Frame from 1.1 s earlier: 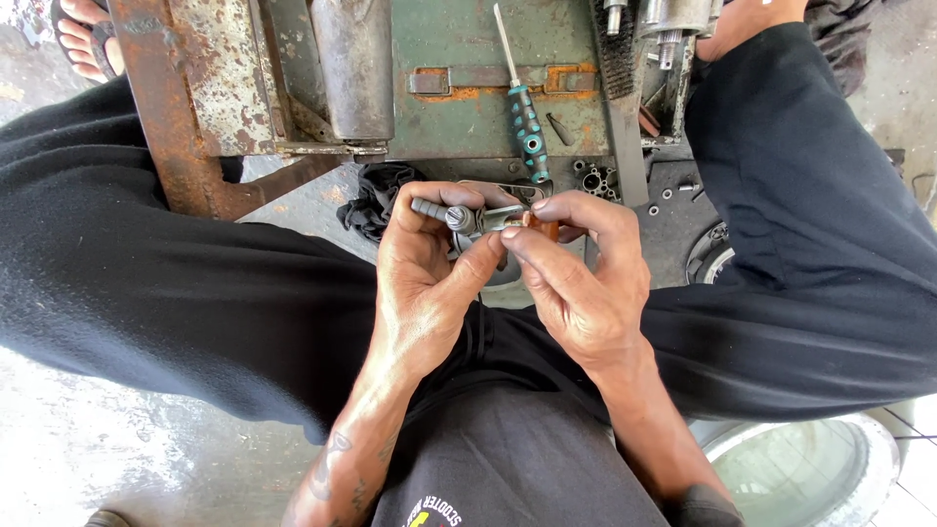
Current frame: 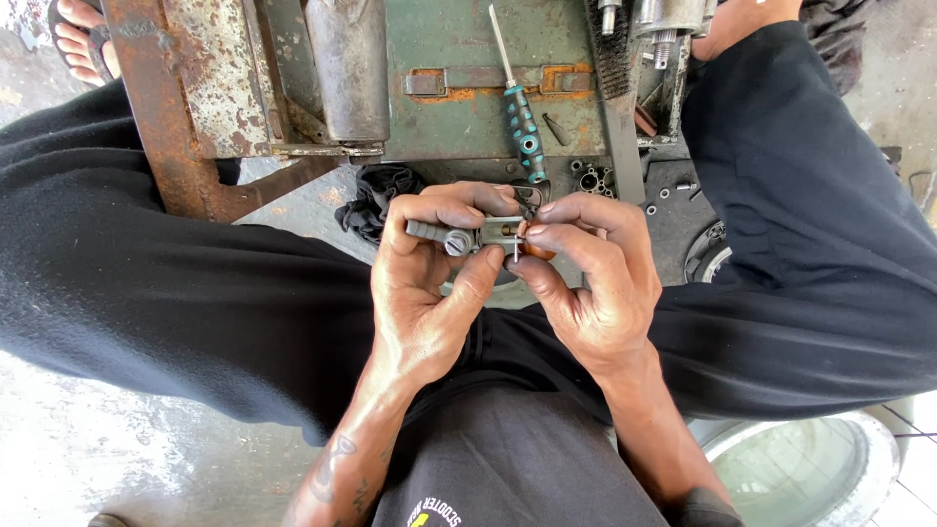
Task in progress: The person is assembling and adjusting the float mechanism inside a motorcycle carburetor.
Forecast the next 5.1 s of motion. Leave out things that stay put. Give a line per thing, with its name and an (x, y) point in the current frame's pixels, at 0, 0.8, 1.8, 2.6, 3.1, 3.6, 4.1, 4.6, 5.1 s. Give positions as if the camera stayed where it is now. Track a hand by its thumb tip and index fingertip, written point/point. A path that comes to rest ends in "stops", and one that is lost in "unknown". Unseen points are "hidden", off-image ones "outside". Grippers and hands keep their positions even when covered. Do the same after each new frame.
grey metal carburetor float cover: (471, 237) (468, 229) (467, 238) (467, 225) (477, 238) (493, 239) (484, 243) stops
orange carburetor float: (537, 243) (529, 238) (526, 243) (540, 236) (537, 241) (552, 252) stops
thin metal float hinge pin: (517, 249) (507, 244) (508, 254) (509, 232) (514, 234) (520, 236) stops
left hand: (501, 266)/(466, 225) (489, 256)/(466, 215) (493, 264)/(462, 224) (497, 248)/(461, 213) (502, 249)/(473, 228) (513, 248)/(491, 229) (508, 250)/(481, 229) stops
right hand: (509, 252)/(538, 231) (506, 258)/(516, 225) (518, 262)/(524, 234) (523, 247)/(528, 219) (519, 255)/(518, 255) (517, 257)/(526, 249) (519, 262)/(526, 256) stops

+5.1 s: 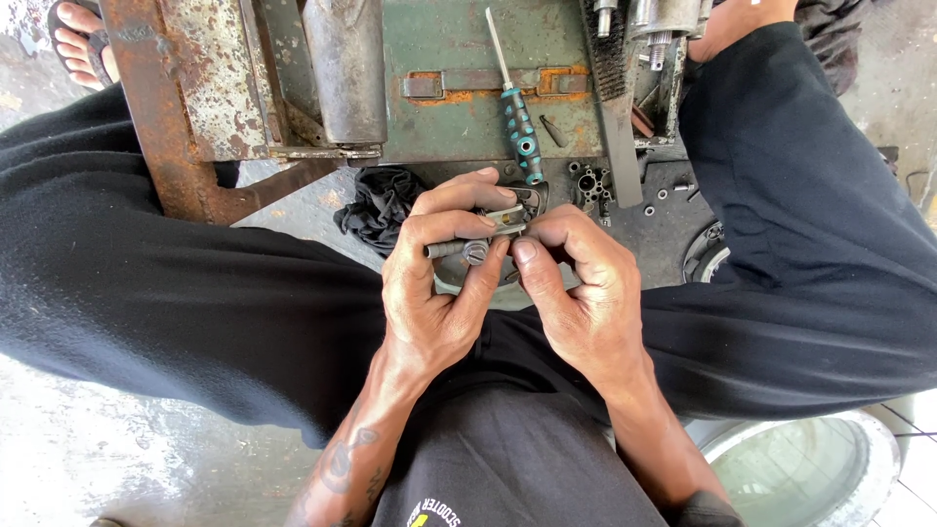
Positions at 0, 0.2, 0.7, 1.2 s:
grey metal carburetor float cover: (483, 237) (483, 236) (471, 228) (447, 213)
orange carburetor float: (550, 249) (552, 249) (540, 247) (520, 254)
thin metal float hinge pin: (521, 234) (522, 233) (512, 235) (485, 234)
left hand: (509, 246)/(481, 225) (511, 246)/(483, 225) (499, 247)/(465, 216) (467, 236)/(441, 198)
right hand: (518, 251)/(524, 256) (520, 250)/(523, 254) (511, 257)/(512, 250) (511, 273)/(502, 245)

